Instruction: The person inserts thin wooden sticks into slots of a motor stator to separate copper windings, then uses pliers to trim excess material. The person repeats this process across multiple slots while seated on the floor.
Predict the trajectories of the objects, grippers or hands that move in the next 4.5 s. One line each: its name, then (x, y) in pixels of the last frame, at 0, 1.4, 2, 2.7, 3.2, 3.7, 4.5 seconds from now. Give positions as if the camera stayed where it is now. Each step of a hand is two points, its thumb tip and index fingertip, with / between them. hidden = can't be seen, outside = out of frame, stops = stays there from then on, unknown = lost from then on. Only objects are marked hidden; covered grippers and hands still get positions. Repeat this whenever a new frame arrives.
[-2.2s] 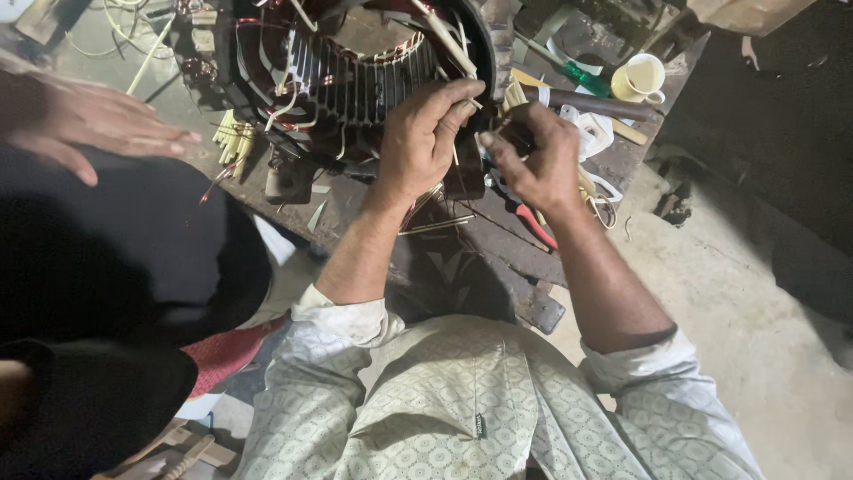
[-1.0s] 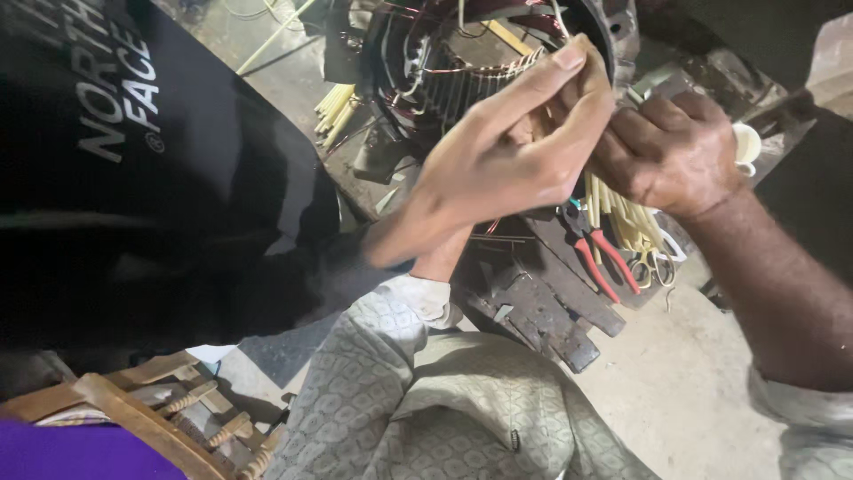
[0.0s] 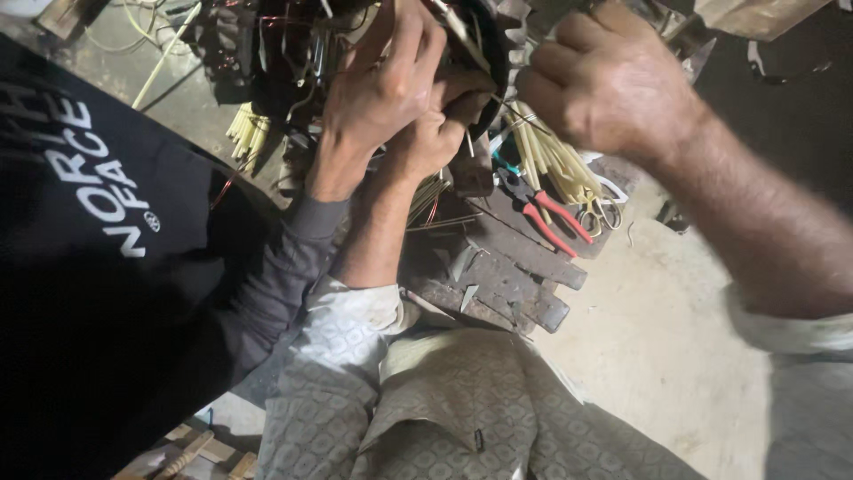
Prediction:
thin copper wire strand: (507, 105) (509, 109) (522, 103) (527, 102) (530, 114) (520, 110) (514, 107)
left hand: (466, 105)/(485, 85) (482, 95)/(489, 81) (490, 93)/(499, 74) (494, 101)/(502, 87) outside (439, 0)/outside (423, 3)/outside
right hand: (552, 94)/(561, 85) (529, 149)/(527, 155) (584, 154)/(584, 143) (590, 140)/(596, 125) (556, 140)/(554, 127) (544, 129)/(546, 121) (563, 160)/(576, 156)

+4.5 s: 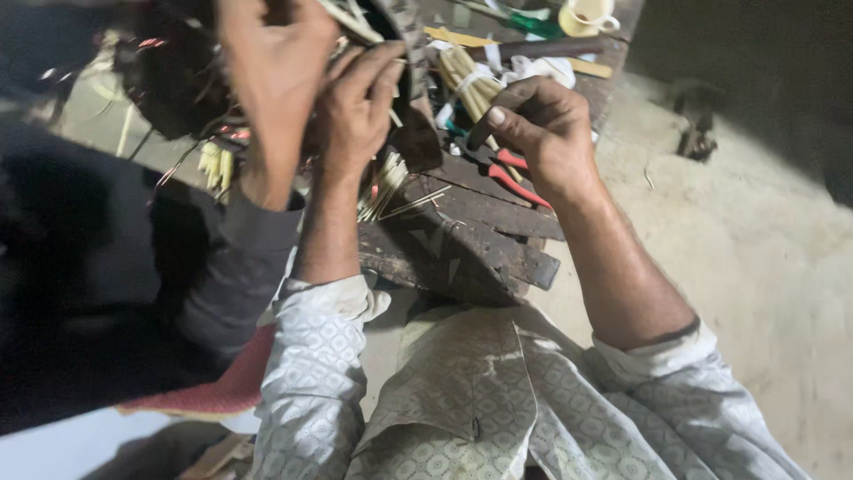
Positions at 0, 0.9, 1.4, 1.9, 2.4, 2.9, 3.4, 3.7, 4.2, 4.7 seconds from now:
thin copper wire strand: (424, 72) (432, 74) (424, 74) (417, 75) (410, 75) (407, 83) (403, 90) (402, 94) (397, 95) (407, 102)
left hand: outside (390, 58)/(348, 12) (318, 9)/(315, 18) (408, 76)/(378, 37) (318, 16)/outside (298, 22)/outside (403, 83)/(398, 88) (392, 99)/(391, 91) (386, 92)/(384, 74) (386, 92)/(389, 86)
right hand: (492, 113)/(503, 106) (460, 90)/(457, 65) (468, 90)/(466, 85) (443, 99)/(434, 94) (432, 90)/(427, 76) (418, 87)/(418, 72) (449, 136)/(447, 137) (396, 108)/(404, 112) (414, 111)/(439, 89) (427, 144)/(452, 138)

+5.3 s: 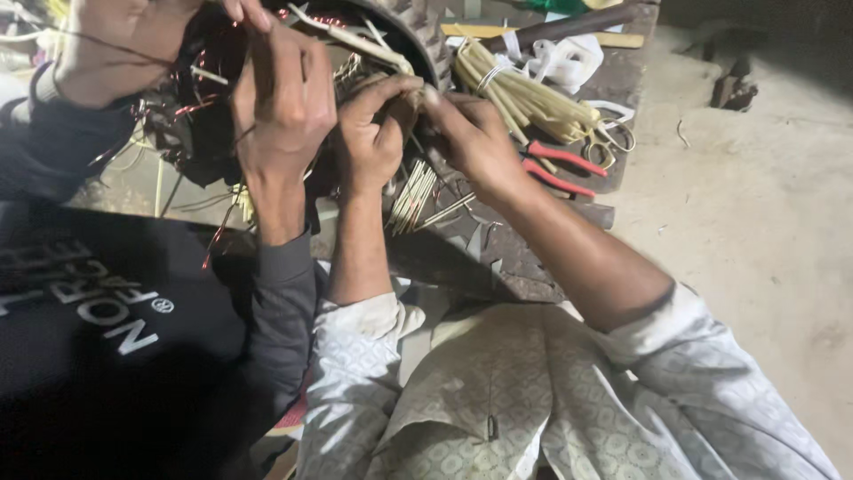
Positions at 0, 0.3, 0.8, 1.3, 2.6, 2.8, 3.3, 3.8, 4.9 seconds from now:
thin copper wire strand: (424, 91) (451, 94) (456, 95) (456, 101) (445, 93) (456, 90) (458, 91) hidden (449, 90)
left hand: (410, 99)/(417, 83) (414, 93)/(414, 81) (423, 100)/(426, 89) (422, 91)/(426, 82) (409, 93)/(420, 80) (422, 92)/(426, 80) (413, 57)/(409, 40) outside/(240, 2) outside
right hand: (435, 111)/(427, 128) (500, 98)/(493, 117) (541, 84)/(530, 90) (498, 144)/(507, 118) (471, 95)/(498, 108) (512, 88)/(541, 60) (508, 119)/(517, 97) (461, 96)/(454, 60) (474, 120)/(475, 112)

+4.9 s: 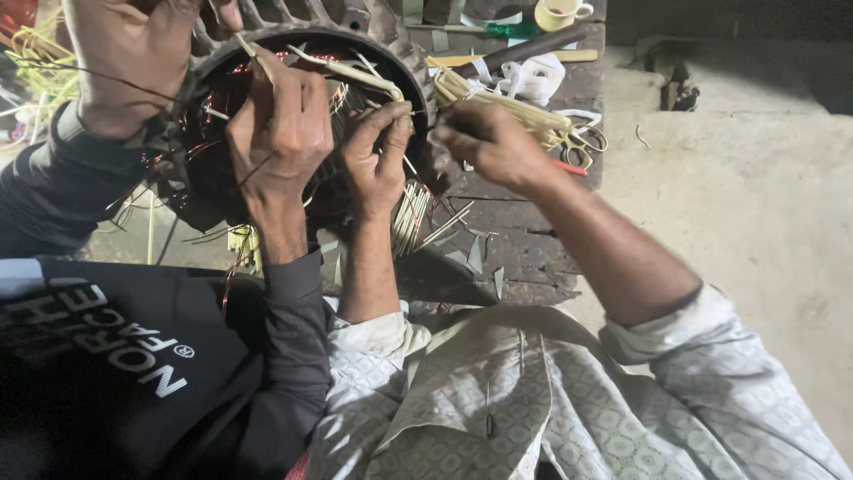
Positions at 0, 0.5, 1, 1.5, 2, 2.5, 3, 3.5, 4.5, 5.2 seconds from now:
thin copper wire strand: (424, 112) (425, 112) (421, 111) (417, 109) hidden hidden hidden hidden hidden (416, 136)
left hand: outside/(216, 21) (193, 25)/(212, 43) (187, 25)/(210, 42) (150, 32)/(161, 51) outside/(170, 10) (339, 122)/(334, 124) (334, 183)/(332, 172) (358, 130)/(354, 113) (381, 123)/(391, 109) (390, 120)/(395, 110)
right hand: (449, 138)/(449, 132) (483, 131)/(477, 132) (455, 88)/(450, 63) (470, 177)/(466, 162) (448, 215)/(444, 203) (452, 199)/(453, 189) (475, 212)/(465, 203) (469, 202)/(462, 192) (406, 126)/(421, 126) (442, 147)/(454, 146)

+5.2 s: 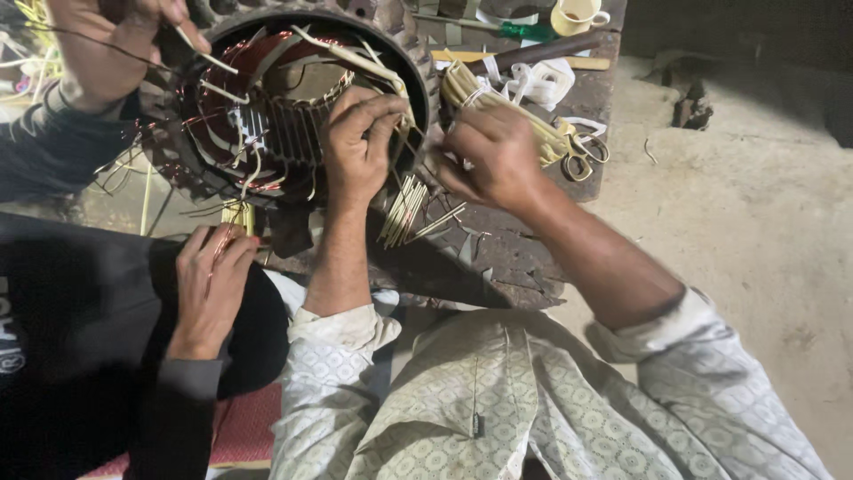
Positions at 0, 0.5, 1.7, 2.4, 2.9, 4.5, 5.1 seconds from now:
thin copper wire strand: (420, 129) (426, 115) (422, 117) (426, 107) (450, 121) hidden hidden
copper lead wire with white sleeve: (412, 152) (412, 152) (412, 152) (412, 152) (412, 152) (424, 194) (429, 181)
left hand: (395, 110)/(401, 100) (401, 108)/(407, 97) (398, 108)/(404, 100) (399, 112)/(408, 91) (405, 111)/(413, 100) (339, 47)/(335, 69) (406, 147)/(414, 138)
right hand: (445, 143)/(457, 143) (454, 126)/(446, 138) (428, 139)/(439, 138) (442, 125)/(433, 103) (486, 129)/(478, 119) (513, 217)/(503, 210) (467, 176)/(458, 171)

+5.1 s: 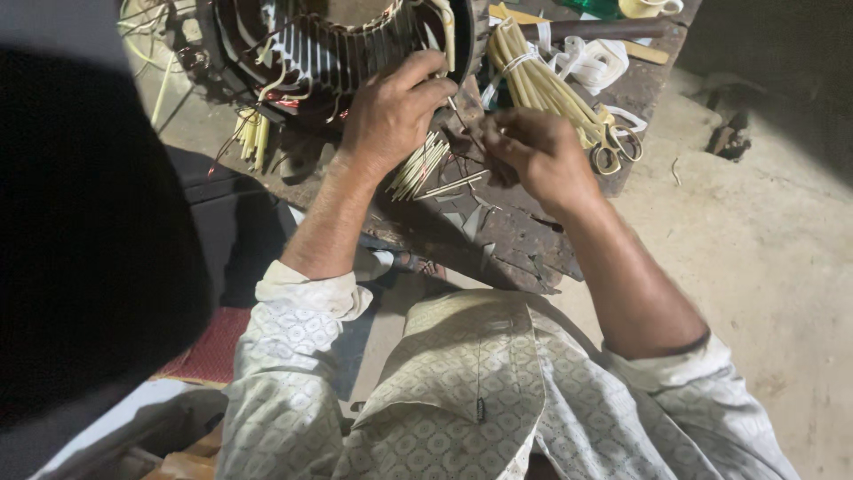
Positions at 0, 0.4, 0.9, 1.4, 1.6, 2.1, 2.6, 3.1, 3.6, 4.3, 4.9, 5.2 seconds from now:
copper lead wire with white sleeve: (462, 121) (457, 103) (472, 114) (479, 114) (469, 104) (475, 111) (479, 98) (492, 97) (467, 81) (475, 112) (446, 88) hidden
left hand: (440, 95)/(450, 87) (448, 93)/(454, 91) (453, 95)/(455, 92) (457, 94)/(458, 90) (456, 95)/(456, 88) (447, 96)/(450, 87) (445, 89)/(457, 81) (454, 85)/(457, 82) outside (320, 5)/outside (373, 101)/(361, 52) (396, 92)/(428, 87)
right hand: (496, 139)/(488, 133) (466, 115)/(458, 107) (498, 133)/(490, 111) (531, 148)/(528, 136) (491, 121)/(484, 108) (503, 125)/(494, 118) (516, 132)/(511, 105) (542, 137)/(541, 122) (465, 100)/(488, 106) (495, 124)/(513, 141) (475, 90)/(494, 86) (521, 142)/(530, 144)

